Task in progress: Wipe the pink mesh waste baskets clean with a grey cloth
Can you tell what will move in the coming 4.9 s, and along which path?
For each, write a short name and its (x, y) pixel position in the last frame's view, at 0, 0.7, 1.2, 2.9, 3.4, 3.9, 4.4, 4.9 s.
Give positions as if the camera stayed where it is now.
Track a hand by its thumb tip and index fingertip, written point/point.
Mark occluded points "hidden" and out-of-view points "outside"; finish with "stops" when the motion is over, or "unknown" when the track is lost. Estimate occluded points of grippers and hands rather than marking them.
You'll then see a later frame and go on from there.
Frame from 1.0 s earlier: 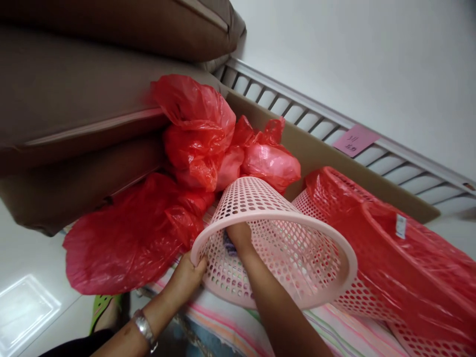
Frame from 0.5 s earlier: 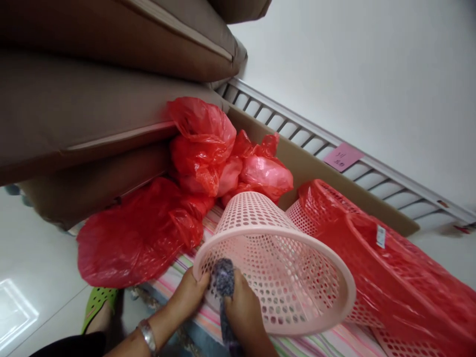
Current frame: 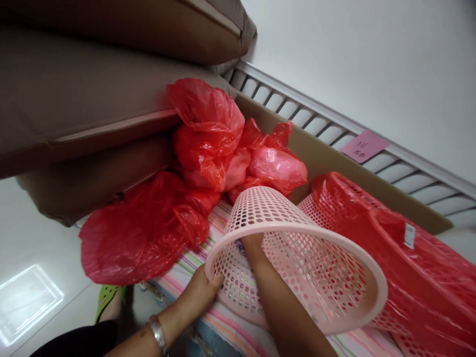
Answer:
pink mesh waste basket: (289, 260) (278, 264) hidden (268, 268) (268, 268) (269, 266) (270, 254) (272, 253)
grey cloth: (241, 247) (221, 277) (224, 266) (244, 263) (244, 263) (230, 246) (235, 225) (235, 224)
left hand: (223, 271)/(230, 261) (212, 253)/(216, 255) unknown
right hand: (244, 221)/(242, 217) (230, 289)/(227, 263) (233, 270)/(232, 253) outside outside (235, 261)/(234, 242) (243, 222)/(240, 210) (242, 225)/(242, 210)

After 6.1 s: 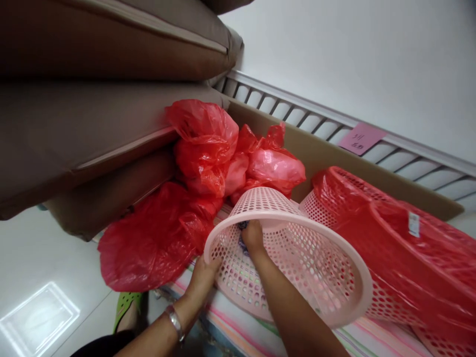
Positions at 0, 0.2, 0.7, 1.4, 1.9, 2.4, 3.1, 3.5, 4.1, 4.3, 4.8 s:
grey cloth: (242, 236) (241, 232) (230, 259) (229, 255) (241, 263) (244, 234) (234, 250) (242, 235) (234, 255) (241, 230) (225, 274)
left hand: (221, 254)/(222, 244) (217, 241)/(218, 232) (217, 247)/(220, 239) (222, 252)/(221, 238) (236, 267)/(234, 248) (224, 248)/(222, 237) (223, 250)/(224, 238) (223, 250)/(223, 239) (226, 252)/(225, 237) (223, 248)/(223, 235) (222, 243)/(223, 237)
right hand: (248, 228)/(247, 218) (249, 230)/(247, 219) (240, 272)/(234, 248) (238, 264)/(236, 245) (252, 274)/(248, 252) (251, 227)/(248, 217) (246, 256)/(240, 240) (248, 227)/(248, 217) (244, 264)/(241, 243) (250, 227)/(247, 218) (236, 291)/(232, 261)

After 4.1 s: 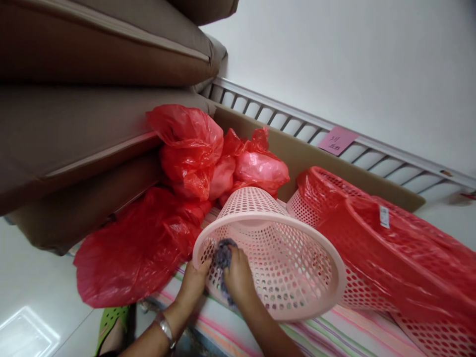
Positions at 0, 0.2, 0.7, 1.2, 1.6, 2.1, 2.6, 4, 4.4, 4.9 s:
grey cloth: (223, 260) (230, 234) (214, 280) (230, 237) (228, 234) (218, 274) (232, 234) (228, 235) (219, 292) (228, 235)
left hand: (213, 256)/(213, 241) (211, 253)/(211, 240) (209, 248)/(211, 241) (213, 257)/(212, 241) (208, 246)/(209, 239) (210, 249)/(210, 243) (212, 253)/(212, 242) (209, 249)/(207, 238) (209, 253)/(209, 245) (209, 254)/(208, 238)
right hand: (233, 267)/(229, 246) (238, 229)/(236, 221) (224, 297)/(220, 266) (236, 226)/(234, 218) (236, 234)/(233, 223) (230, 291)/(221, 263) (239, 225)/(235, 218) (235, 234)/(232, 222) (231, 312)/(219, 282) (234, 238)/(232, 225)

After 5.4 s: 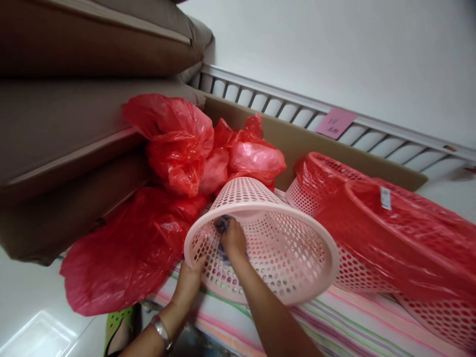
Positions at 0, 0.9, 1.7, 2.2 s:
left hand: (205, 253)/(204, 237) (204, 252)/(205, 243) (205, 254)/(203, 238) (199, 243)/(200, 235)

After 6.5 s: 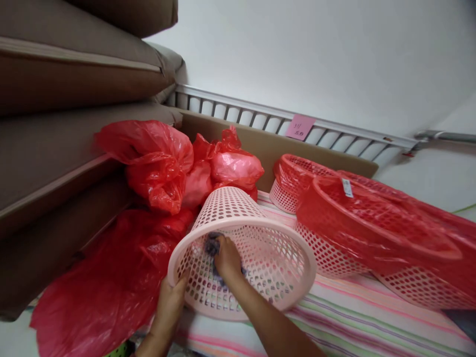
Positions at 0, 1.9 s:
left hand: (189, 264)/(186, 251) (199, 272)/(191, 255)
right hand: (223, 255)/(217, 240) (217, 227)/(215, 215)

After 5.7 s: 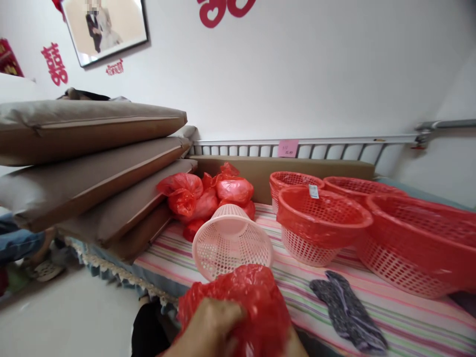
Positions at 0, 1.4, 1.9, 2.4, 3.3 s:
empty red plastic bag: (242, 307) outside (233, 348) outside (217, 331)
left hand: (231, 326)/(243, 326) outside/(172, 325) outside/(194, 343) outside (150, 309)/(153, 318)
right hand: (254, 292)/(236, 294) (287, 343)/(267, 352) unknown

